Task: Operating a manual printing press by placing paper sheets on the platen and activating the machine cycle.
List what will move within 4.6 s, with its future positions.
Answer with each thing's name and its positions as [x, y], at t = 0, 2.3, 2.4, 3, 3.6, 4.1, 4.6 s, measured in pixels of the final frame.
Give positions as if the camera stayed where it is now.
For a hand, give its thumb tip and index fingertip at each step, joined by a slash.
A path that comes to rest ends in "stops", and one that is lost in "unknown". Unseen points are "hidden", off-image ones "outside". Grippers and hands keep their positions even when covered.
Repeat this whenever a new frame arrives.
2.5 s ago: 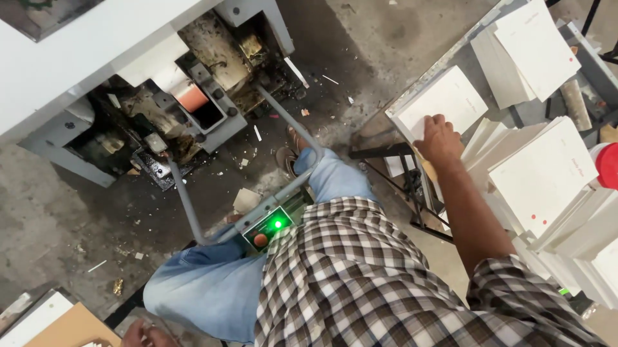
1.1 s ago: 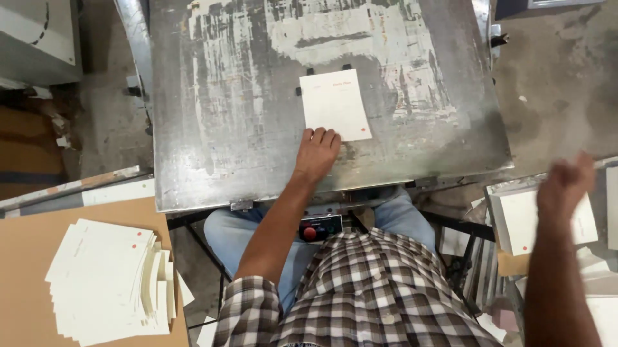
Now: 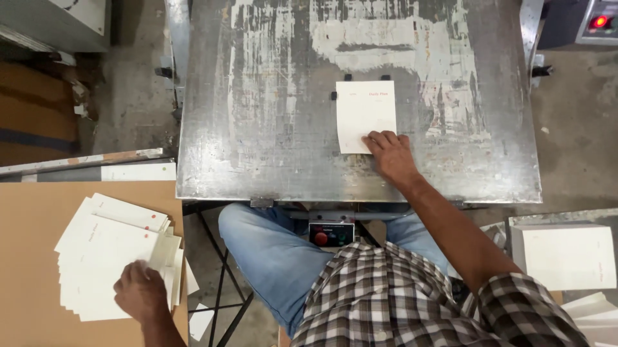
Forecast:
white printed paper sheet: [114, 258] hidden hidden [128, 266] hidden hidden hidden
white printed paper sheet: [366, 117] hidden hidden [399, 117] [184, 153] [122, 261] [122, 259]
white printed paper sheet: [568, 257] [598, 246] [596, 248] outside [393, 133] [378, 117] [379, 117]
left hand: [144, 271]/[143, 267] [228, 222]/[228, 218] [250, 214]/[250, 202] [370, 156]/[363, 135] [139, 173]/[140, 170] [124, 273]/[132, 279] [160, 263]/[155, 266]
right hand: [381, 153]/[367, 137] [528, 256]/[545, 242] [530, 257]/[544, 243] [601, 250]/[600, 247] [393, 172]/[386, 151] [387, 156]/[376, 137] [382, 156]/[374, 137]

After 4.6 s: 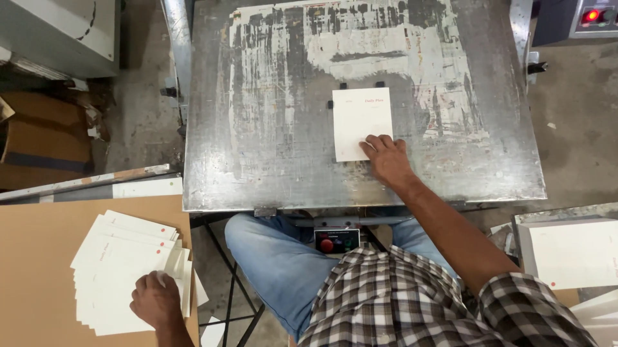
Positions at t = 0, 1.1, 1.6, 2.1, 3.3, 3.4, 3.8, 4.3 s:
white printed paper sheet: [124, 273] hidden hidden hidden [127, 286] [127, 286] [127, 286] hidden
white printed paper sheet: [363, 124] hidden hidden hidden [332, 157] [282, 170] [53, 263] [112, 286]
white printed paper sheet: [576, 255] [602, 258] [588, 256] [584, 252] [394, 147] [381, 146] [362, 135] [362, 138]
right hand: [373, 162]/[364, 143] [519, 259]/[556, 247] [531, 268]/[548, 253] [531, 265]/[547, 254] [408, 178]/[399, 158] [391, 181]/[379, 161] [380, 170]/[365, 152] [373, 174]/[363, 153]

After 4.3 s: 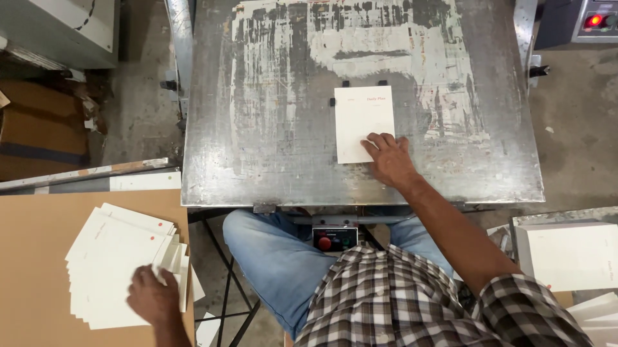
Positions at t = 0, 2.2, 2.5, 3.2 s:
white printed paper sheet: [575, 257] [613, 245] [591, 247] outside
right hand: [374, 163]/[365, 141] [538, 259]/[552, 245] [527, 261]/[541, 247] outside

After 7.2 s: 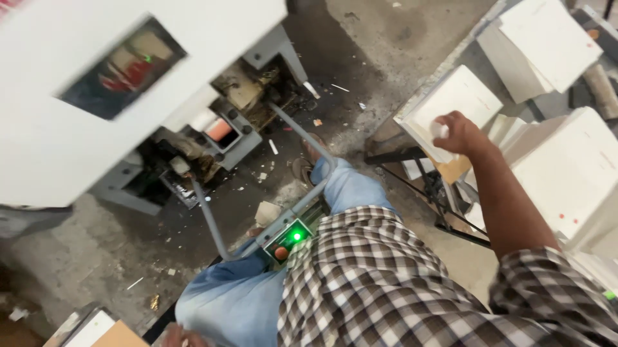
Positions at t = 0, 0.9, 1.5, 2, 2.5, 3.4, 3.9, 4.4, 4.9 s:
white printed paper sheet: hidden [177, 158] outside outside outside stops
white printed paper sheet: [456, 108] [378, 27] [215, 135] [212, 135] [213, 141] hidden hidden hidden [149, 64]
white printed paper sheet: hidden [449, 125] [449, 125] [449, 125] [449, 125] [449, 125] [453, 101] [465, 103] [470, 106]
right hand: [434, 142]/[438, 121] [413, 70]/[409, 56] [262, 156]/[237, 148] [258, 156]/[233, 148] [242, 175]/[230, 146] [207, 118]/[200, 98] [415, 140]/[436, 111] [436, 139]/[443, 116] [452, 136]/[453, 122]

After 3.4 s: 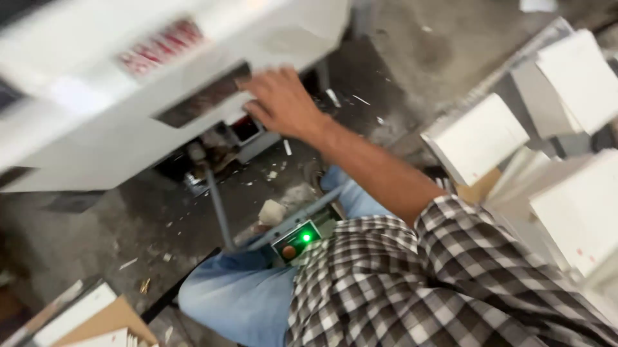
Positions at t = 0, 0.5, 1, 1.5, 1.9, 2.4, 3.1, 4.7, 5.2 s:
white printed paper sheet: hidden hidden hidden [207, 44] [247, 125] [153, 196] outside hidden hidden
white printed paper sheet: [480, 138] [488, 120] [498, 123] [504, 127] [518, 97] [282, 112] [245, 122] hidden hidden
white printed paper sheet: hidden hidden hidden hidden [488, 137] [488, 137] [488, 137] [488, 137] [499, 126]
right hand: [249, 105]/[245, 84] [441, 154]/[466, 128] [462, 156]/[471, 135] [478, 155]/[480, 141] [512, 123]/[510, 125] [321, 141]/[305, 121] [286, 146]/[265, 136] [360, 139]/[364, 124] [459, 160]/[476, 136]

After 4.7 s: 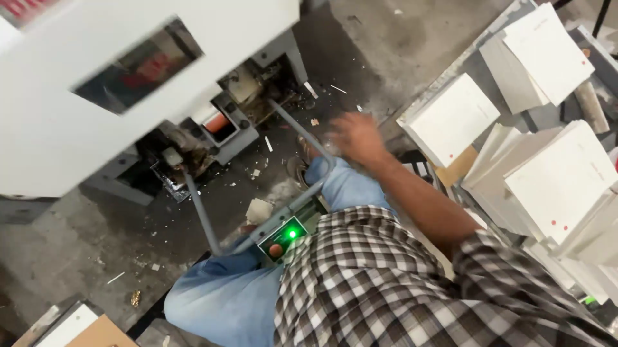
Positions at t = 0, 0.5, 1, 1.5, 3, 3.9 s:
white printed paper sheet: hidden hidden hidden [192, 111] outside outside
white printed paper sheet: [453, 118] [463, 114] [461, 120] [471, 114] [212, 139] [212, 146]
right hand: [331, 138]/[333, 124] [432, 150]/[446, 125] [436, 154]/[441, 133] [448, 144]/[453, 126] [268, 152]/[245, 143] [234, 163]/[227, 131]

